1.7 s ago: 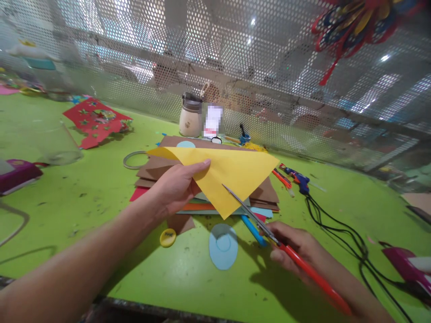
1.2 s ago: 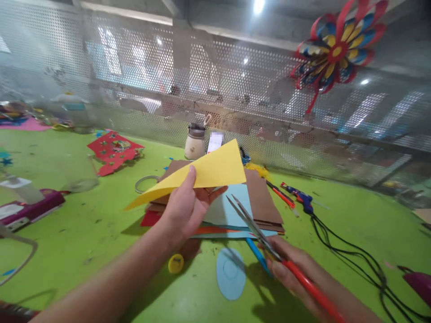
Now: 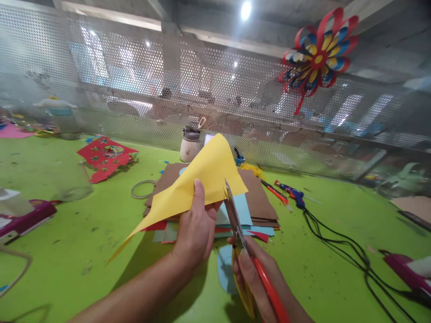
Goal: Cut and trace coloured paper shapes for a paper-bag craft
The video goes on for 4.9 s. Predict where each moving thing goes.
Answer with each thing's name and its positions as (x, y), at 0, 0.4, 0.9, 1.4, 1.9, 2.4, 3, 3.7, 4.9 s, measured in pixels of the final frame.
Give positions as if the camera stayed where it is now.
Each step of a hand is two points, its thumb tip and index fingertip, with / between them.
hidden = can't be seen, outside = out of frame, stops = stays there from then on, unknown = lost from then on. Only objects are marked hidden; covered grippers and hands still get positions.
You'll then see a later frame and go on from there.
large yellow paper sheet: (197, 178) (197, 178) (196, 177) (185, 184) (199, 168) (206, 198) stops
scissors with red and yellow handles: (242, 247) (243, 246) (244, 248) (242, 254) (272, 256) (282, 280) (285, 299) (271, 223) (281, 218)
small yellow paper piece: hidden hidden hidden (228, 196) (234, 220) (232, 236) (225, 248) (225, 214) (234, 225)
left hand: (201, 179)/(197, 168) (200, 180)/(199, 169) (199, 180)/(201, 169) (200, 177)/(205, 169) (212, 171)/(215, 168) (226, 199)/(220, 224) (239, 235)/(235, 233) (225, 200)/(225, 193) (233, 221)/(229, 223)
right hand: (238, 250)/(229, 247) (240, 250)/(230, 251) (238, 250)/(229, 255) (241, 257)/(235, 270) (267, 269)/(270, 269) (283, 309)/(275, 280) outside/(280, 299) (274, 228)/(274, 219) (251, 236)/(244, 219)

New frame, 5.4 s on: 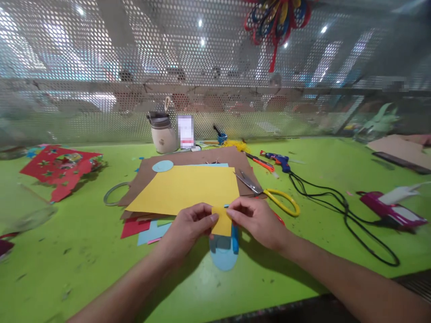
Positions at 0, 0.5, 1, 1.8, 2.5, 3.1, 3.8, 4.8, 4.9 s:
left hand: (223, 216)/(218, 220) (222, 218)/(216, 226) (221, 221)/(219, 219) (220, 215)/(215, 221) (219, 215)/(224, 222) (221, 220)/(218, 224) (231, 229)/(231, 238) (233, 225)/(228, 230) (233, 224)/(227, 229)
right hand: (227, 211)/(229, 217) (230, 207)/(232, 214) (232, 204)/(234, 210) (231, 205)/(231, 211) (233, 236)/(230, 236) (240, 225)/(229, 221) (234, 232)/(236, 231) (230, 214)/(230, 208) (230, 213)/(229, 207)

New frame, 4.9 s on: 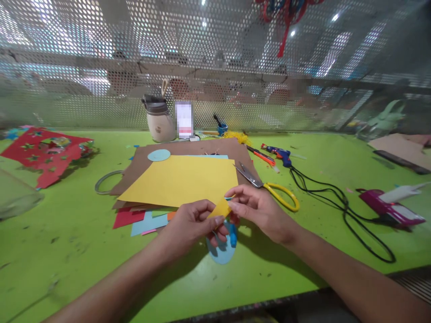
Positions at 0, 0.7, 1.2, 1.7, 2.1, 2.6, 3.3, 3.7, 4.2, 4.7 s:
left hand: (232, 218)/(225, 223) (231, 219)/(224, 218) (229, 214)/(224, 221) (232, 216)/(224, 224) (232, 220)/(226, 220) (229, 210)/(221, 220) (234, 216)/(226, 225) stops
right hand: (229, 207)/(227, 200) (226, 208)/(229, 213) (227, 206)/(230, 210) (223, 212)/(228, 218) stops

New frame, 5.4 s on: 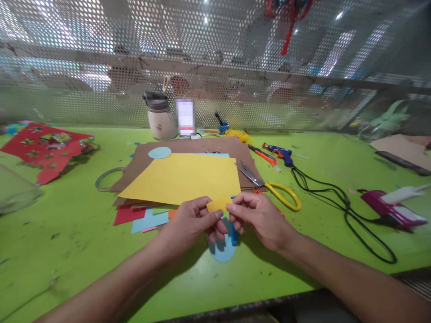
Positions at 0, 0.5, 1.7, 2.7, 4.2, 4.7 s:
left hand: (231, 212)/(226, 221) (225, 209)/(216, 218) (220, 205)/(213, 213) (215, 201)/(219, 214) (214, 212)/(229, 223) (233, 215)/(221, 213)

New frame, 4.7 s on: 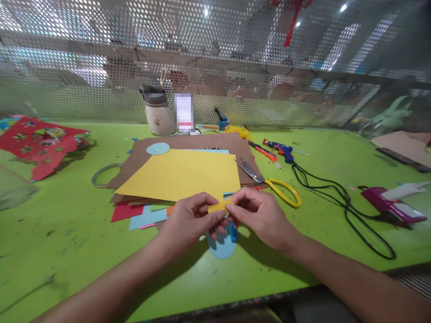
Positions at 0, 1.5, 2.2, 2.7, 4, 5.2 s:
left hand: (232, 212)/(220, 210) (228, 208)/(220, 213) (229, 207)/(221, 211) (229, 209)/(223, 220) (224, 207)/(216, 216) (223, 204)/(217, 212)
right hand: (225, 209)/(233, 211) (224, 206)/(231, 215) (223, 209)/(228, 215) (223, 208)/(228, 214) (228, 202)/(235, 207) (232, 195)/(233, 207)

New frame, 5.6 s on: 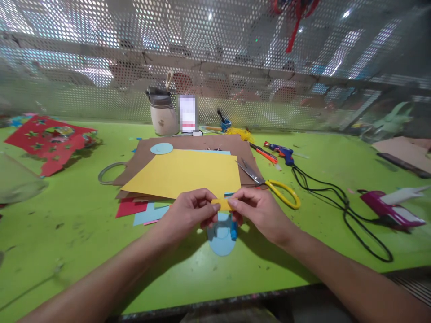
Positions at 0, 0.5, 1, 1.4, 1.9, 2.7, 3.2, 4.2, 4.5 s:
right hand: (227, 203)/(230, 210) (226, 201)/(228, 209) (226, 203)/(227, 206) (227, 204)/(227, 209) (225, 207)/(230, 213) (224, 207)/(231, 215) (225, 206)/(231, 212) (227, 212)/(235, 205) (227, 210)/(231, 207)

